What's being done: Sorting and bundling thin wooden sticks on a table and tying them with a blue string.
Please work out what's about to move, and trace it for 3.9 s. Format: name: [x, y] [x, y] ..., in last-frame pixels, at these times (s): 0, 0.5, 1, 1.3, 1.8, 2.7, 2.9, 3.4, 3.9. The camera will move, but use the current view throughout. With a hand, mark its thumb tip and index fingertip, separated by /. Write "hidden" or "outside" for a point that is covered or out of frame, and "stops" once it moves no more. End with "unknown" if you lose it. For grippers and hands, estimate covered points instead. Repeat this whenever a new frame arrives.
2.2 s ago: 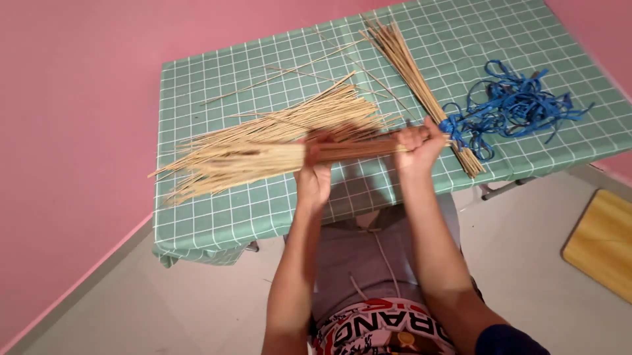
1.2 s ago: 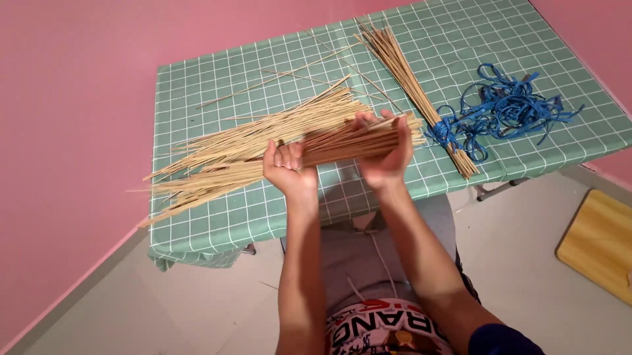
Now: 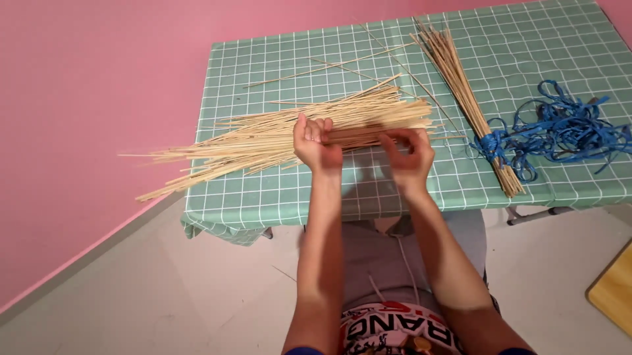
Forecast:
bundle of thin wooden sticks: [291, 145] [293, 146] [300, 145] [308, 143] [337, 152] [337, 165] [351, 162] [339, 164] [333, 163]
left hand: [298, 114]/[304, 140] [297, 118]/[302, 142] [291, 122]/[295, 145] [290, 124]/[294, 147] [319, 132]/[322, 157] [385, 151]/[395, 154] [397, 167]/[404, 149] [366, 148]/[373, 156] [366, 148]/[373, 158]
right hand: [379, 136]/[387, 135] [390, 137]/[398, 139] [416, 129]/[422, 132] [447, 118]/[454, 114] [448, 127]/[435, 100] [466, 129]/[459, 155] [475, 127]/[465, 154] [438, 132]/[437, 151] [506, 156]/[543, 146]

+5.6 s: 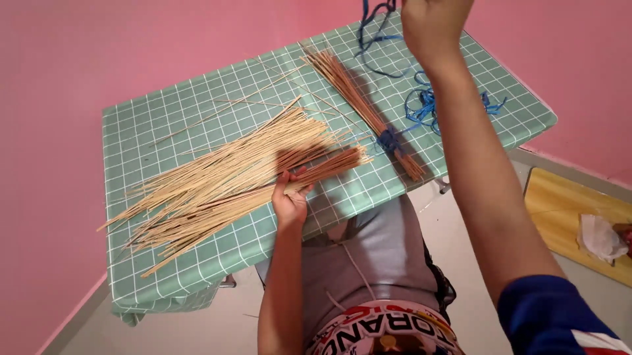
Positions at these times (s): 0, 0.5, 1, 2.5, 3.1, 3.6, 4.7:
bundle of thin wooden sticks: [255, 198] [255, 197] [252, 188] [139, 228] [226, 197] [234, 196] [242, 196]
blue string: hidden [365, 97] [333, 136] [328, 170] [340, 181] [295, 190] [308, 192]
left hand: [283, 175]/[289, 178] [272, 176]/[280, 180] [301, 171]/[307, 167] [217, 188]/[218, 180] [240, 176]/[243, 178] [249, 176]/[254, 180] [269, 170]/[271, 175]

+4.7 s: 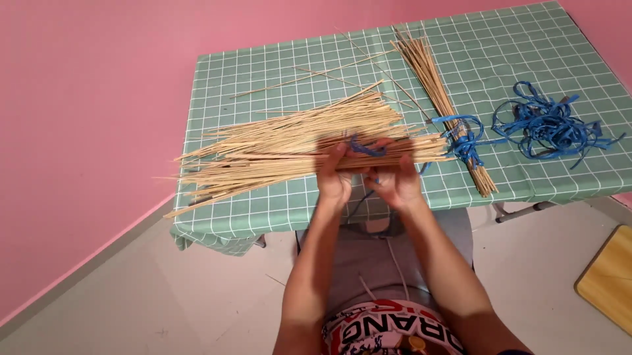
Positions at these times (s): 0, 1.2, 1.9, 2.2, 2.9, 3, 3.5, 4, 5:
blue string: [373, 177] [386, 187] [386, 185] [382, 180] [400, 182] [398, 180] [393, 179] [380, 170] [368, 152]
left hand: [340, 146]/[341, 151] [331, 144]/[342, 152] [329, 142]/[345, 154] [326, 140]/[342, 152] [350, 149]/[356, 162] [354, 150]/[359, 160] [352, 152]/[353, 157] [338, 144]/[339, 148] [326, 139]/[333, 147]
right hand: [405, 154]/[381, 142] [383, 156]/[381, 177] [390, 164]/[392, 178] [391, 162]/[397, 178] [409, 149]/[408, 149] [400, 155]/[396, 154] [382, 144]/[383, 141] [381, 195]/[382, 186] [389, 182]/[381, 181]

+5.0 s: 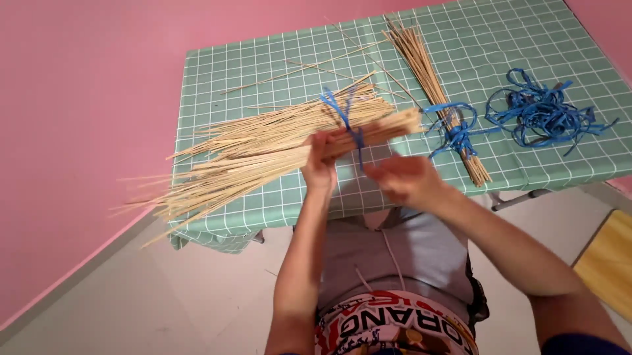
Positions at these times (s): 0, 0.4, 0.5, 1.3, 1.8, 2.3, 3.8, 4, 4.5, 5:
bundle of thin wooden sticks: [291, 158] [299, 158] [304, 158] [309, 159] [313, 161] [305, 167] [299, 165] [294, 166] stops
blue string: [359, 146] [364, 164] [366, 163] [365, 151] [369, 158] [366, 167] [372, 154] [375, 157] [379, 164] [373, 160]
left hand: [317, 133]/[325, 142] [321, 144]/[323, 151] [321, 142]/[324, 150] [321, 141]/[324, 148] [323, 146]/[328, 154] [322, 151]/[327, 158] [325, 144]/[329, 151] [331, 146]/[334, 153] [338, 149]/[342, 157] [341, 149]/[341, 149]
right hand: [382, 176]/[374, 174] [417, 130]/[407, 136] [407, 141]/[401, 144] [389, 164]/[398, 161] [410, 145]/[406, 150] [402, 147]/[403, 146] [393, 178]/[386, 168] [403, 174]/[397, 172] [393, 171]/[391, 160] [380, 162]/[385, 149]

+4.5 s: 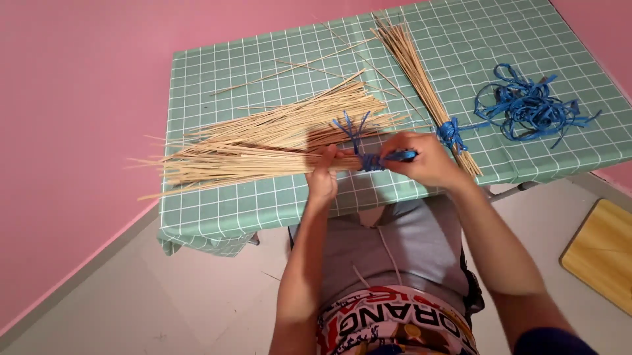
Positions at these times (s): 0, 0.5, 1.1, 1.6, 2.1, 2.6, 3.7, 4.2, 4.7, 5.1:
blue string: [370, 161] [364, 156] [355, 150] [353, 152] [351, 154] [359, 152] [358, 157] [355, 153] [358, 158] [360, 161]
left hand: [329, 146]/[334, 154] [332, 147]/[333, 146] [343, 146]/[338, 141] [340, 146]/[334, 142] [344, 150]/[337, 144] [347, 153]/[342, 151] [349, 146]/[345, 149] [347, 144]/[342, 147] [347, 147]/[345, 148] [355, 146]/[349, 145]
right hand: [384, 167]/[382, 156] [372, 159]/[377, 146] [366, 150]/[364, 142] [367, 157]/[362, 148] [361, 154]/[355, 149] [361, 151]/[361, 146] [357, 152]/[355, 149] [356, 155]/[356, 136] [358, 153]/[350, 147] [358, 151]/[353, 147]

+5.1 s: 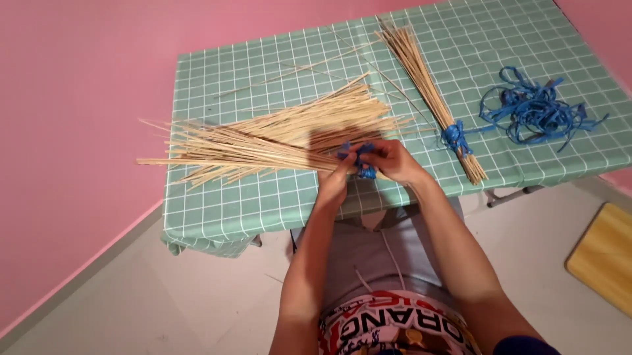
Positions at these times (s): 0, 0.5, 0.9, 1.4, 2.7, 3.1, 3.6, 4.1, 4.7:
blue string: [362, 163] [363, 163] [358, 163] [357, 160] [362, 161] [362, 159] [360, 157] [359, 158] [357, 151]
left hand: [358, 147]/[352, 147] [356, 151]/[350, 152] [350, 148]/[343, 149] [353, 150]/[349, 152] [352, 150]/[348, 154] [350, 141]/[338, 144] [346, 137]/[328, 143] [339, 142]/[328, 142] [336, 137]/[322, 144]
right hand: [360, 153]/[356, 148] [364, 158]/[355, 156] [362, 162]/[354, 158] [362, 162]/[359, 147] [376, 157]/[376, 154] [387, 158]/[383, 156] [388, 156]/[385, 160] [385, 156]/[384, 159] [424, 139]/[417, 125]

